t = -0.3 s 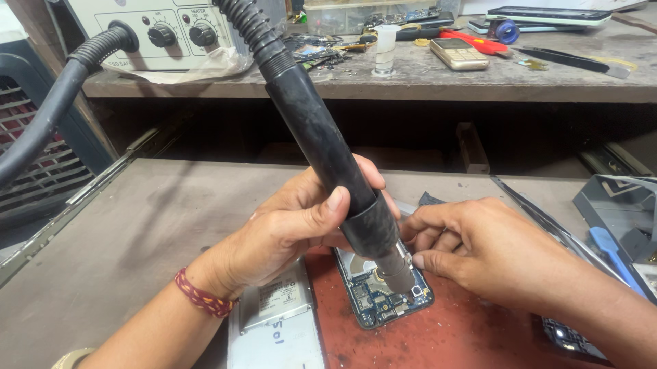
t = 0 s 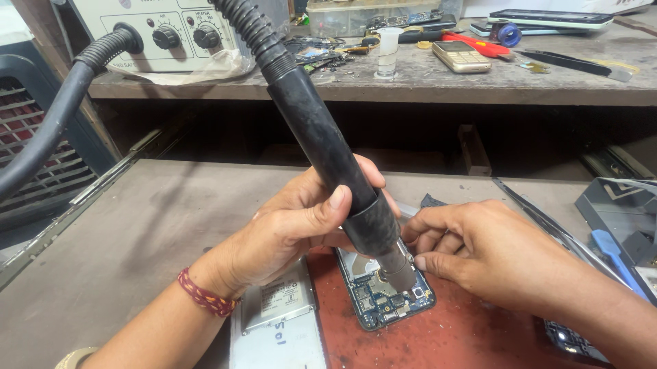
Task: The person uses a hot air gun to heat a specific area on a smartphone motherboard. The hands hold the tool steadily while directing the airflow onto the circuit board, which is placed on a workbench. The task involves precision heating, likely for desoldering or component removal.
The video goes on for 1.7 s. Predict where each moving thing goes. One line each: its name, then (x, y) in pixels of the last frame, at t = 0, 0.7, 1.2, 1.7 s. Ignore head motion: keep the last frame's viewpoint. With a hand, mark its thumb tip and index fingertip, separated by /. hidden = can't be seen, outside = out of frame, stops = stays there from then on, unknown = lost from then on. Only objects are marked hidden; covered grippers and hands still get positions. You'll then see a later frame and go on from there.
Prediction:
black hot air gun: (324, 145) (316, 139) (319, 137) (303, 128)
left hand: (348, 184)/(381, 183) (340, 173)/(370, 168) (344, 176)/(374, 170) (329, 162)/(361, 153)

